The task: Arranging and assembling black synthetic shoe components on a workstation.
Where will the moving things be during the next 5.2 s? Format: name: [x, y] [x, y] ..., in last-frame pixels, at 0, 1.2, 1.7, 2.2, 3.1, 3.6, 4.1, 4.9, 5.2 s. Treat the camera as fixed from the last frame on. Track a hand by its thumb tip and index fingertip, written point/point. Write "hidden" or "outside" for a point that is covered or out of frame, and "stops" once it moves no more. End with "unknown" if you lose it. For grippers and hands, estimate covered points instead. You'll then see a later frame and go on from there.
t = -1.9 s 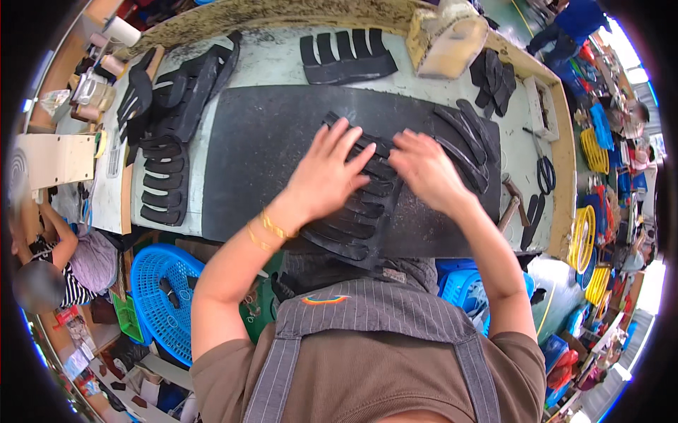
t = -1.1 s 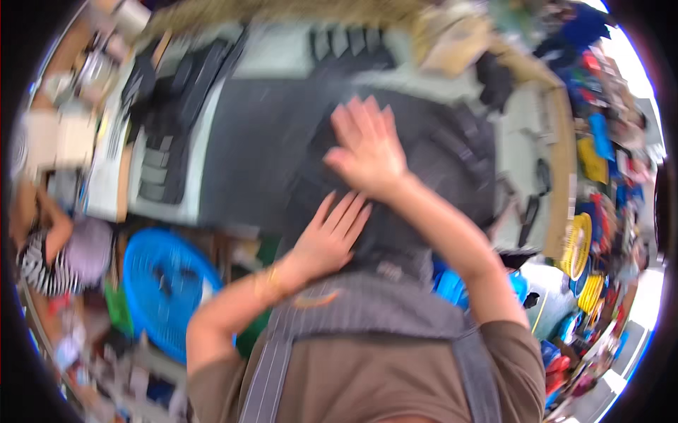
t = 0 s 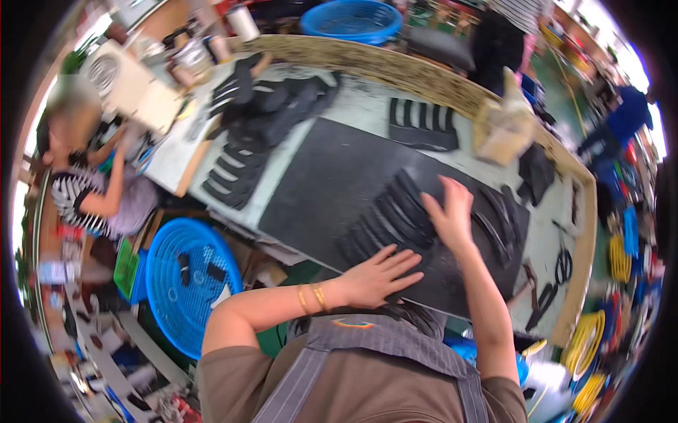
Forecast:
black slotted shoe upper panel: [394, 222] [231, 170] stops
black slotted shoe upper panel: [423, 126] [423, 126] [421, 120] [400, 217] [401, 211] [401, 215] [403, 214] stops
curved black strip: [489, 235] [489, 235] [476, 228] [474, 228] [359, 227] [369, 240] [369, 234] hidden hidden
curved black strip: hidden hidden hidden [479, 233] [479, 233] [479, 233] [479, 233] [377, 226] [373, 227]
left hand: [396, 302]/[420, 275] [310, 160]/[321, 145] [378, 127]/[391, 123] [379, 282]/[388, 262] [352, 255]/[348, 231] [353, 256]/[354, 223] [362, 292]/[377, 254] [363, 260]/[363, 218] [362, 259]/[359, 219]
right hand: [423, 201]/[438, 181] [441, 185]/[449, 181] [474, 240]/[479, 230] [489, 241]/[490, 228] [368, 236]/[372, 235] [390, 257]/[395, 254] [383, 259]/[394, 258] [385, 229]/[389, 229] [377, 224]/[380, 229]

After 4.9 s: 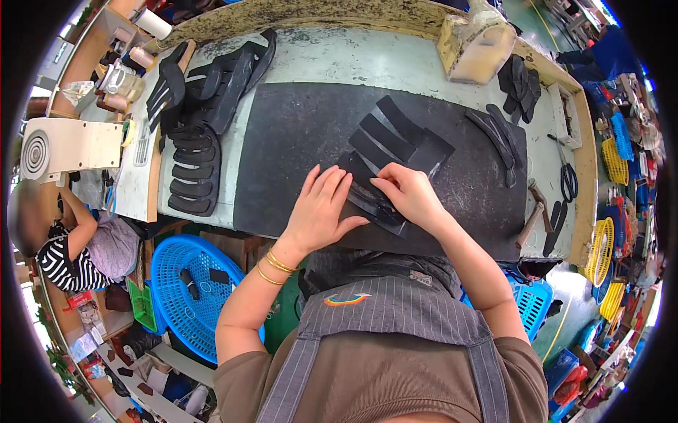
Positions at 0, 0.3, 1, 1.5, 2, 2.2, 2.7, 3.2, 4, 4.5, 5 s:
black slotted shoe upper panel: [400, 161] [396, 160] [394, 163] [394, 163] [397, 177] [398, 175] [396, 177] [398, 175] [396, 173] [396, 181] [395, 183]
curved black strip: [495, 139] [495, 139] [495, 139] [486, 127] [430, 142] [379, 156] [374, 174] [384, 175] hidden hidden hidden
curved black strip: hidden hidden hidden hidden [477, 156] [477, 156] [477, 156] [477, 156] [482, 142] [385, 151] [380, 150]
left hand: [361, 222]/[348, 176] [360, 222]/[345, 179] [368, 223]/[361, 175] [388, 240]/[398, 198] [383, 227]/[371, 173] [375, 218]/[363, 171] [376, 216]/[360, 173] [376, 212]/[363, 169] [402, 230]/[416, 189] [383, 200]/[369, 154] [385, 198]/[370, 156]
right hand: [377, 182]/[381, 181] [366, 178]/[371, 182] [399, 196]/[407, 190] [471, 147]/[479, 143] [440, 157]/[437, 142] [391, 163]/[390, 157] [377, 173]/[382, 176] [406, 186]/[415, 178] [470, 159]/[482, 154] [393, 157]/[395, 153] [388, 156]/[393, 155]

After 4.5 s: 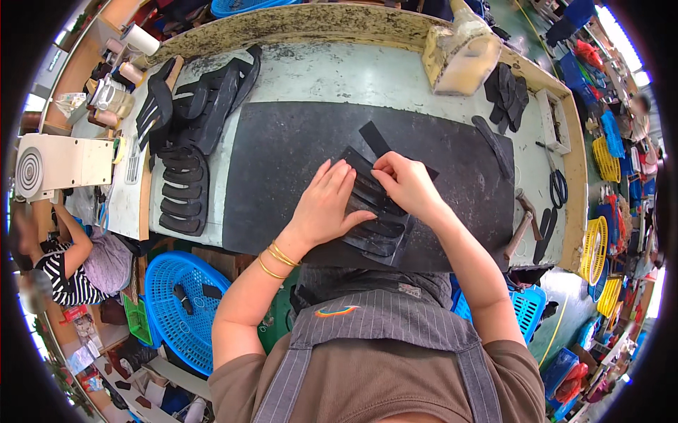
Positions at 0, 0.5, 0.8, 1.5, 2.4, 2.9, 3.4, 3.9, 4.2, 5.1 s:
black slotted shoe upper panel: [381, 198] [382, 201] [382, 201] [379, 196] [369, 187] [346, 216] [176, 188] [183, 208] [184, 229] [175, 137]
stack of black slotted shoe uppers: [183, 192] [183, 192] [183, 192] [183, 192] [183, 192] [183, 192] [183, 192] [182, 211] [182, 232] [171, 141]
left hand: [369, 218]/[354, 172] [371, 215]/[355, 174] [370, 214]/[357, 172] [381, 220]/[379, 176] [395, 248]/[395, 202] [350, 279]/[364, 259] [223, 238]/[196, 206] [190, 239]/[185, 233] [192, 264]/[188, 250] [172, 181]/[167, 161]
right hand: [378, 174]/[380, 170] [373, 173]/[379, 172] [406, 185]/[412, 181] [394, 118]/[425, 78] [383, 151]/[398, 125] [365, 200]/[360, 181] [195, 159]/[193, 124] [206, 195]/[219, 186] [202, 218]/[206, 206] [212, 123]/[221, 109]

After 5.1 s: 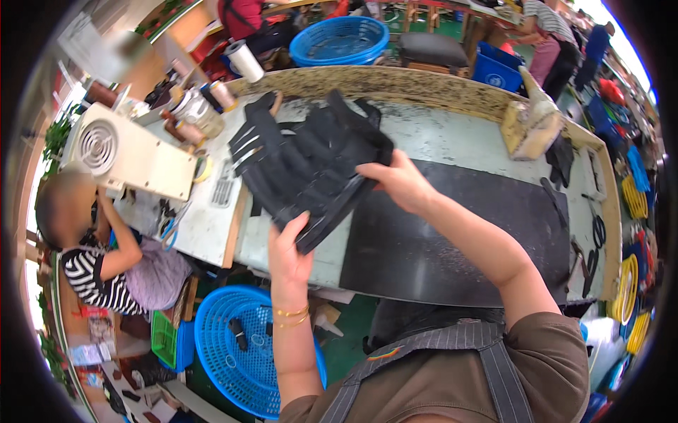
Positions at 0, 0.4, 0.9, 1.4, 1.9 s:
black slotted shoe upper panel: [316, 171] [444, 132] [432, 136] [451, 137] [451, 137]
stack of black slotted shoe uppers: [316, 174] [446, 133] [432, 138] [450, 138] [450, 138]
left hand: [305, 215]/[296, 193] [418, 150]/[415, 137] [402, 136]/[401, 135] [405, 160]/[387, 147] [476, 187]/[471, 169]
right hand: [362, 168]/[362, 156] [469, 144]/[468, 139] [518, 170]/[518, 171] [543, 161]/[559, 171] [544, 159]/[556, 172]

